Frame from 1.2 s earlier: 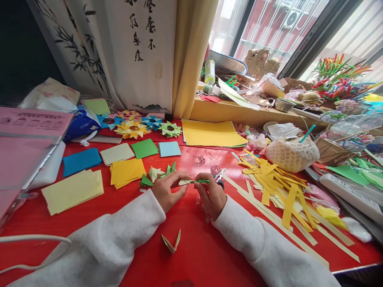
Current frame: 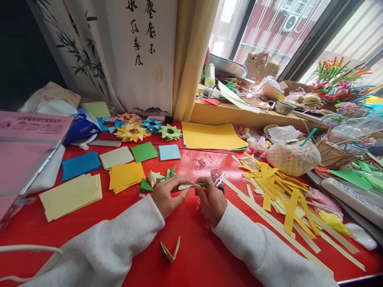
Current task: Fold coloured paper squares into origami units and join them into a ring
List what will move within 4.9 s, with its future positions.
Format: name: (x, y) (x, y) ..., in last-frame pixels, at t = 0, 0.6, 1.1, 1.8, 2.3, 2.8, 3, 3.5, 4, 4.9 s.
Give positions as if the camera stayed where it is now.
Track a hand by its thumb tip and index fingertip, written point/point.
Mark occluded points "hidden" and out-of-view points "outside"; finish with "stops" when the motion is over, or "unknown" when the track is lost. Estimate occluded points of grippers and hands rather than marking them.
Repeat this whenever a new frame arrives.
green origami unit: (202, 185) (203, 184) (202, 187) (199, 189) (198, 182) (194, 188) (194, 186) (193, 188) (193, 188) (188, 178)
left hand: (187, 190)/(194, 183) (188, 190)/(194, 184) (189, 190)/(193, 183) (187, 188)/(192, 182) (183, 184)/(188, 174) (185, 185)/(187, 179) (186, 182)/(188, 181) (189, 184)/(189, 196) (191, 189)/(190, 197) (186, 183)/(185, 188)
right hand: (197, 185)/(196, 184) (197, 185)/(197, 185) (196, 189)/(196, 186) (194, 190)/(195, 186) (198, 183)/(195, 188) (195, 185)/(194, 197) (197, 183)/(196, 197) (198, 184)/(198, 198) (194, 185)/(197, 199) (200, 178)/(193, 191)

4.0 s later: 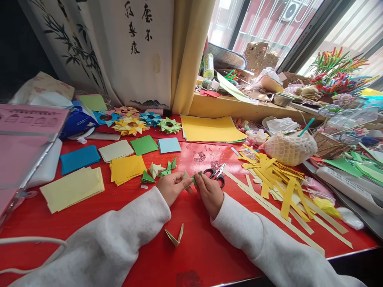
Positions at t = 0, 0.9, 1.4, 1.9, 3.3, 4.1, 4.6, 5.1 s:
pale yellow origami unit: (187, 183) (183, 177) (164, 168) (165, 167) (183, 185) (184, 183) hidden hidden
green origami unit: (195, 178) (190, 168) (174, 158) (174, 160) (186, 168) (188, 171) stops
pale yellow origami unit: (158, 169) (158, 169) hidden hidden (192, 167) (200, 164) (203, 165) (204, 167)
green origami unit: (166, 170) hidden hidden (181, 167) (187, 195) stops
left hand: (193, 179)/(192, 187) (189, 173)/(187, 178) (176, 163)/(172, 166) (173, 161)/(171, 166) (189, 173)/(188, 175) (191, 178)/(188, 173) (192, 178)/(192, 173) (189, 175)/(190, 172)
right hand: (196, 175)/(199, 189) (202, 168)/(195, 182) (170, 174)/(171, 178) (186, 160)/(185, 164) (194, 173)/(190, 166) (199, 169)/(198, 169) (202, 169)/(202, 163) (201, 170)/(200, 172)

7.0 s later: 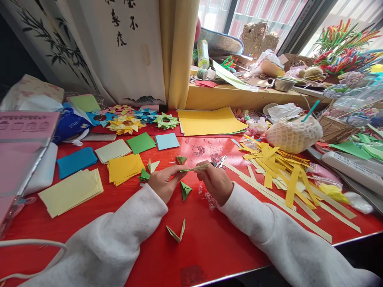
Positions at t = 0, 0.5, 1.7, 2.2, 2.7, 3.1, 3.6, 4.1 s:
pale yellow origami unit: hidden hidden (184, 187) (183, 188) (177, 186) (176, 179) (184, 178) hidden
green origami unit: (184, 171) (185, 174) (187, 173) (187, 173) (177, 169) (171, 166) (179, 174) hidden
pale yellow origami unit: (199, 169) (198, 171) (196, 169) (195, 169) (187, 168) (182, 162) (176, 159) (187, 170)
green origami unit: (186, 191) (186, 191) (186, 191) (186, 191) (186, 191) (184, 197) (197, 170) (203, 163)
left hand: (185, 173)/(190, 168) (183, 176)/(192, 170) (188, 173)/(190, 167) (189, 174)/(189, 166) (187, 169)/(184, 172) (182, 164)/(177, 163) (183, 164)/(180, 163) (190, 173)/(192, 169)
right hand: (197, 171)/(195, 173) (196, 173)/(194, 175) (195, 167)/(196, 182) (193, 168)/(198, 182) (190, 174)/(191, 181) (182, 201)/(188, 192) (195, 169)/(200, 170) (205, 164)/(204, 163)

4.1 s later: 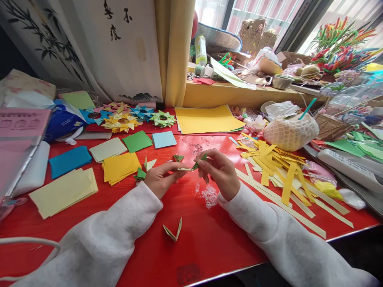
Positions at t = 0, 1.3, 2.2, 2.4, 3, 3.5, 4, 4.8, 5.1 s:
pale yellow origami unit: hidden hidden hidden hidden hidden hidden hidden (182, 183) (180, 193)
green origami unit: (199, 162) (200, 165) (200, 168) (199, 168) (200, 173) (199, 170) (199, 168) (197, 165) (196, 165)
left hand: (187, 171)/(189, 167) (187, 172)/(190, 168) (187, 172)/(190, 169) (186, 173)/(190, 169) (185, 173)/(188, 170) (185, 173)/(188, 170) (183, 172)/(187, 168) (186, 172)/(187, 169) (185, 172)/(186, 176)
right hand: (201, 162)/(201, 161) (201, 167)/(201, 165) (201, 169)/(199, 167) (201, 170)/(198, 167) (201, 176)/(196, 173) (200, 173)/(197, 170) (201, 170)/(196, 167) (199, 165)/(197, 163) (195, 168)/(196, 170)

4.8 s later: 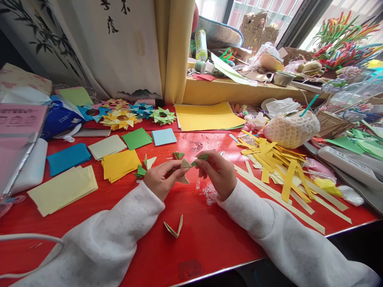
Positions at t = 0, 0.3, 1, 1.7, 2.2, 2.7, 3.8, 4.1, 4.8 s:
pale yellow origami unit: (183, 180) (181, 190) (179, 191) (181, 193) (180, 198) (190, 196) (194, 221) (193, 195) (193, 185)
green origami unit: hidden (180, 181) (178, 180) (178, 183) (177, 188) (180, 186) (183, 204) (181, 186) (184, 180)
pale yellow origami unit: (186, 164) (185, 168) (184, 168) (182, 169) (180, 173) (181, 174) (186, 191) (182, 175) hidden
green origami unit: (198, 162) (197, 162) (193, 163) (190, 163) (188, 167) (186, 161) (191, 175) (184, 161) (182, 162)
pale yellow origami unit: (150, 162) (150, 162) (150, 162) (150, 162) (150, 162) (150, 162) (167, 162) (194, 160) (200, 156)
left hand: (187, 169)/(188, 166) (186, 169)/(186, 173) (185, 167)/(186, 168) (188, 171)/(189, 173) (189, 176)/(187, 180) (190, 170)/(187, 175) (192, 179)/(191, 186) (186, 167)/(186, 170) (188, 167)/(185, 167)
right hand: (200, 162)/(198, 160) (196, 165)/(196, 167) (191, 165)/(192, 177) (190, 166)/(195, 177) (187, 169)/(192, 180) (196, 155)/(190, 164) (173, 157)/(167, 161) (194, 160)/(192, 152) (201, 159)/(200, 158)

